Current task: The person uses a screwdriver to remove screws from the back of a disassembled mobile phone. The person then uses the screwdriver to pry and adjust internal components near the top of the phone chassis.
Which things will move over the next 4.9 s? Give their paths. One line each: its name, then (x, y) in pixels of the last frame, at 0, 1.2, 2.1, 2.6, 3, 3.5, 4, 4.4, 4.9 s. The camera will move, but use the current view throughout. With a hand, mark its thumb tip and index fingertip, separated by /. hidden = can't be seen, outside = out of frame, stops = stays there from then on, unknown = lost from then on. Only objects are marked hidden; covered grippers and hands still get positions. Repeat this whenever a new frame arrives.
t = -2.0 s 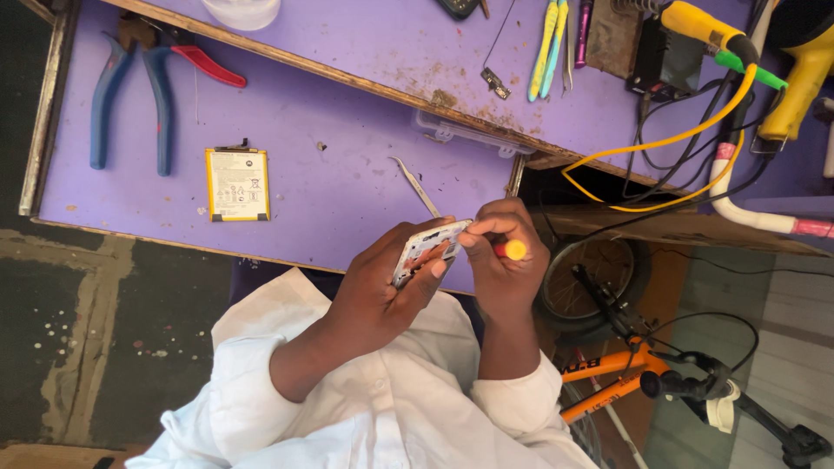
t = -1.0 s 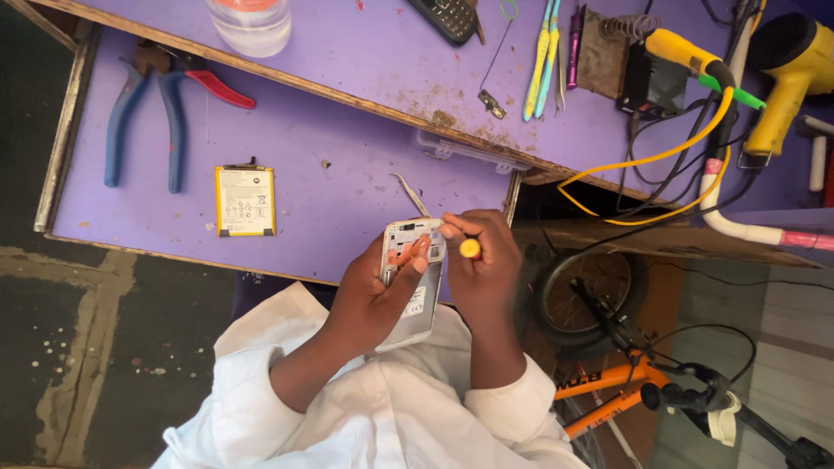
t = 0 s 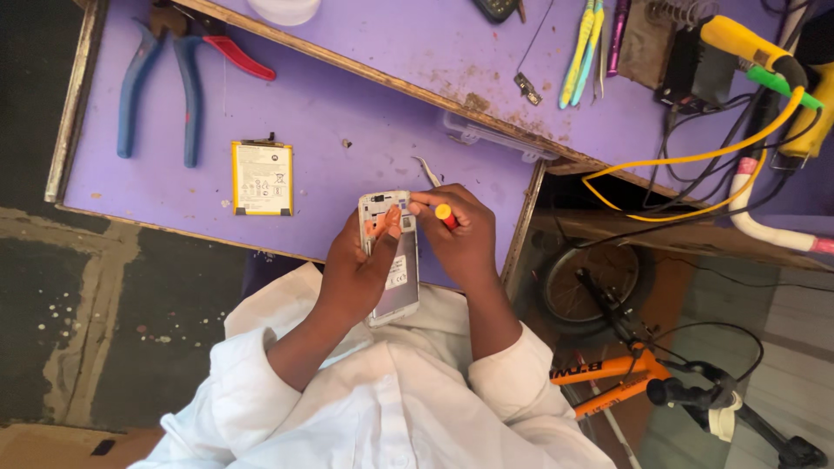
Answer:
opened white smartphone chassis: (390, 257) (394, 257) (373, 219) (306, 233) (316, 238) (314, 235) (311, 230) (338, 240) (356, 251)
red and yellow screwdriver: (448, 219) (454, 228) (413, 217) (401, 196) (383, 194) (374, 184) (372, 166) (371, 167) (444, 182)
left hand: (394, 229)/(395, 212) (401, 236)/(403, 213) (371, 223)/(371, 179) (306, 202)/(302, 181) (319, 210)/(319, 185) (317, 207)/(317, 182) (316, 196)/(323, 182) (344, 207)/(353, 194) (359, 219)/(367, 196)
right hand: (414, 207)/(412, 193) (422, 208)/(428, 190) (407, 183)/(388, 170) (380, 193)/(386, 177) (382, 194)/(372, 177) (377, 184)/(376, 169) (369, 176)/(380, 160) (368, 177)/(382, 165) (419, 172)/(414, 167)

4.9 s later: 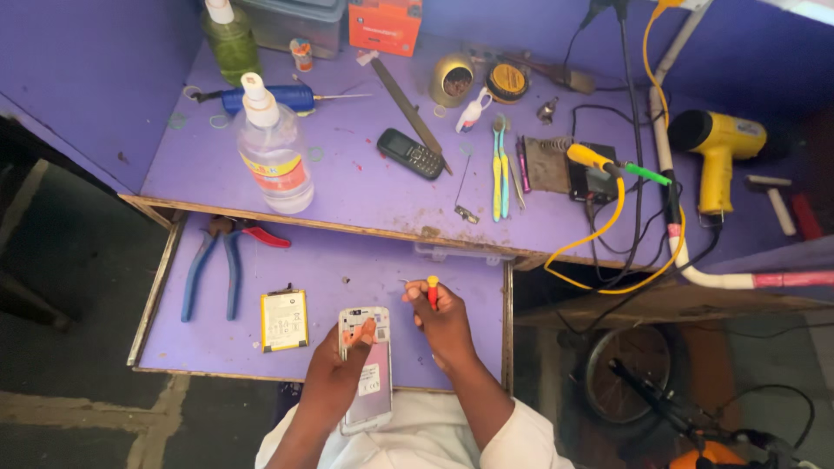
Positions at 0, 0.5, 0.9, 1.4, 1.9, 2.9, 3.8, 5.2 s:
opened white smartphone chassis: (366, 369) (370, 361) (381, 356) (409, 356) (411, 354) (407, 357) (404, 353) (389, 361)
red and yellow screwdriver: (433, 296) (445, 302) (454, 311) (469, 322) (477, 331) (471, 337) (475, 329) (436, 323)
left hand: (364, 339)/(370, 320) (369, 333)/(376, 319) (383, 327)/(389, 312) (415, 344)/(415, 339) (413, 350)/(416, 329) (415, 355)/(417, 336) (411, 355)/(412, 337) (387, 342)/(387, 328)
right hand: (410, 292)/(406, 289) (423, 298)/(421, 291) (429, 305)/(429, 300) (428, 324)/(437, 311) (438, 332)/(448, 317) (431, 334)/(439, 318) (427, 330)/(436, 315) (411, 312)/(410, 314)

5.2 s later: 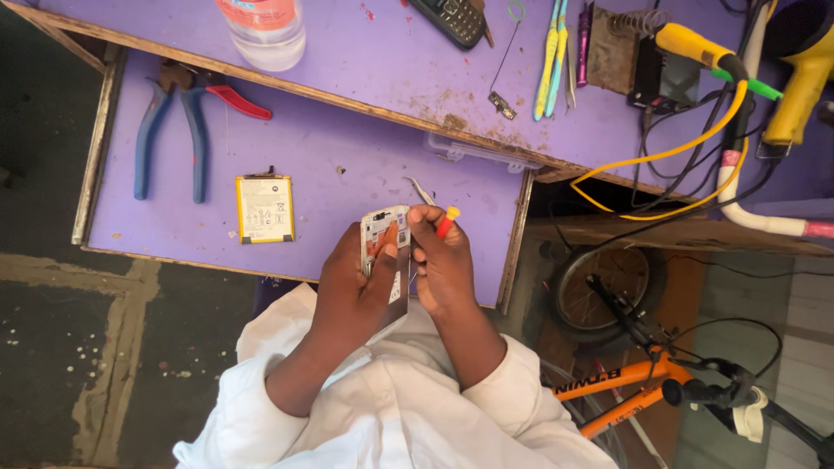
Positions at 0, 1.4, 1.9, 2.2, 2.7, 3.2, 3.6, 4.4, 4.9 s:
opened white smartphone chassis: (387, 266) (393, 260) (402, 253) (403, 255) (404, 254) (402, 256) (394, 272) (392, 289) (394, 296)
red and yellow screwdriver: (442, 229) (468, 246) (473, 249) (476, 250) (478, 252) (473, 248) (468, 244) (454, 259) (457, 260)
left hand: (389, 247)/(389, 231) (398, 252)/(396, 241) (405, 261)/(407, 235) (406, 264)/(408, 240) (406, 264)/(409, 240) (406, 263)/(411, 241) (396, 258)/(405, 246) (408, 248)/(405, 251) (406, 246)/(404, 252)
right hand: (415, 215)/(413, 215) (423, 227)/(448, 213) (433, 227)/(457, 221) (432, 228)/(453, 224) (435, 227)/(456, 224) (435, 227)/(446, 221) (432, 228)/(444, 220) (434, 247)/(428, 234) (421, 249)/(429, 237)

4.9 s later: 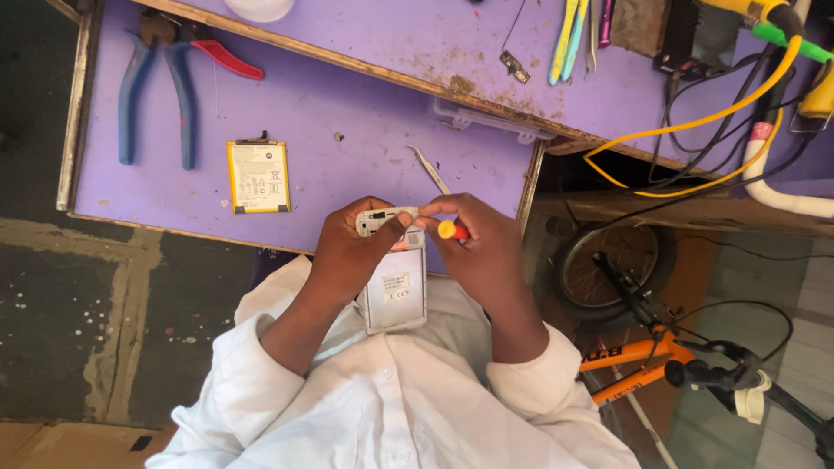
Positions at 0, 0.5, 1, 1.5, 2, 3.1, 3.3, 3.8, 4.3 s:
opened white smartphone chassis: (392, 270) (392, 244) (391, 227) (388, 228) (390, 229) (390, 230) (390, 230) (390, 231) (393, 225)
red and yellow screwdriver: (459, 233) (479, 189) (457, 192) (442, 192) (446, 189) (446, 188) (449, 187) (445, 187) (439, 181)
left hand: (406, 218)/(404, 224) (386, 194)/(388, 199) (379, 177)/(386, 173) (378, 179)/(384, 174) (383, 179)/(388, 175) (385, 180)/(386, 176) (384, 181)/(385, 175) (385, 180)/(382, 171) (382, 185)/(375, 171)
right hand: (421, 222)/(430, 208) (465, 193)/(455, 179) (457, 198)/(492, 180) (440, 198)/(463, 182) (445, 197)/(473, 179) (443, 194)/(469, 175) (445, 193)/(474, 174) (440, 193)/(467, 173) (435, 187)/(461, 164)

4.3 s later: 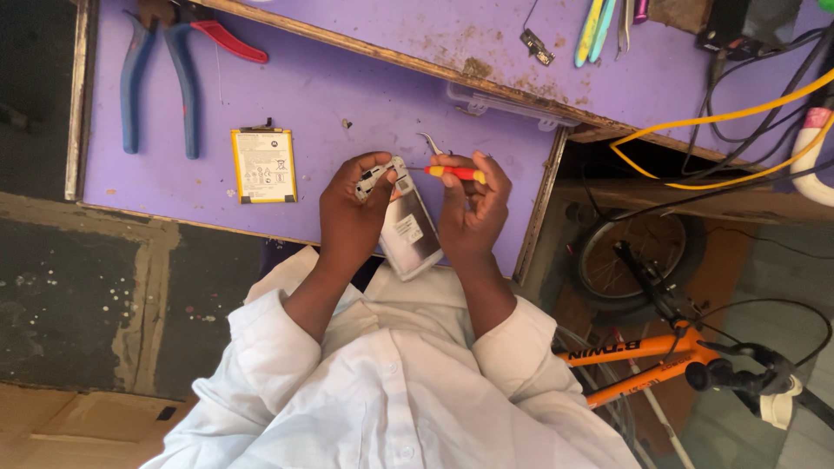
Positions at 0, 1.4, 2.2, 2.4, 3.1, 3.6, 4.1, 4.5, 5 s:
opened white smartphone chassis: (403, 218) (370, 219) (369, 195) stops
red and yellow screwdriver: (452, 172) (478, 184) (495, 191) (498, 185) (468, 181) (460, 178) (453, 178) (424, 174) (400, 116)
left hand: (392, 174)/(385, 159) (384, 156)/(373, 152) (411, 172)/(410, 163) (417, 155)/(407, 139) (419, 187)/(419, 179) (420, 190)/(412, 183) (418, 189)/(409, 182) (401, 189)/(390, 180) (365, 157)/(385, 130)
right hand: (447, 178)/(476, 154) (480, 180)/(513, 154) (498, 190)/(534, 168) (500, 185)/(537, 163) (457, 181)/(507, 165) (449, 177)/(491, 161) (440, 176)/(481, 160) (417, 184)/(447, 148) (393, 127)/(415, 91)

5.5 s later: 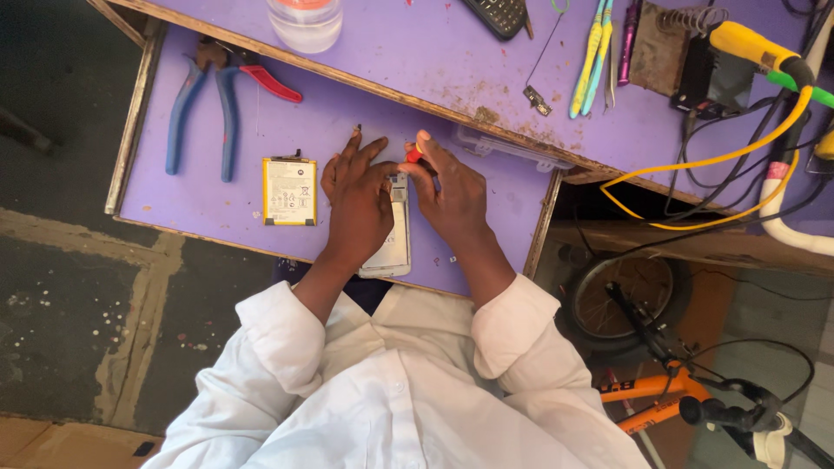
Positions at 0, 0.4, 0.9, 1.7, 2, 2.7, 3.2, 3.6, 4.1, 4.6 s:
red and yellow screwdriver: (413, 155) (413, 158) (405, 167) (417, 167) (419, 171) (434, 175) (434, 167) stops
left hand: (382, 189)/(399, 167) (381, 194)/(399, 172) (383, 188)/(398, 168) (380, 189)/(391, 161) (399, 234)/(373, 199) (420, 247)/(394, 200) (422, 246)/(398, 200) (421, 246)/(399, 205) (422, 245)/(402, 205) (399, 119)/(392, 104)
right hand: (403, 165)/(425, 132) (401, 166)/(423, 135) (397, 179)/(410, 152) (398, 173)/(424, 160) (405, 176)/(415, 166) (411, 182)/(441, 163) (419, 169)/(431, 160) (431, 176)/(442, 167) (414, 188)/(438, 163) (417, 177)/(436, 168)

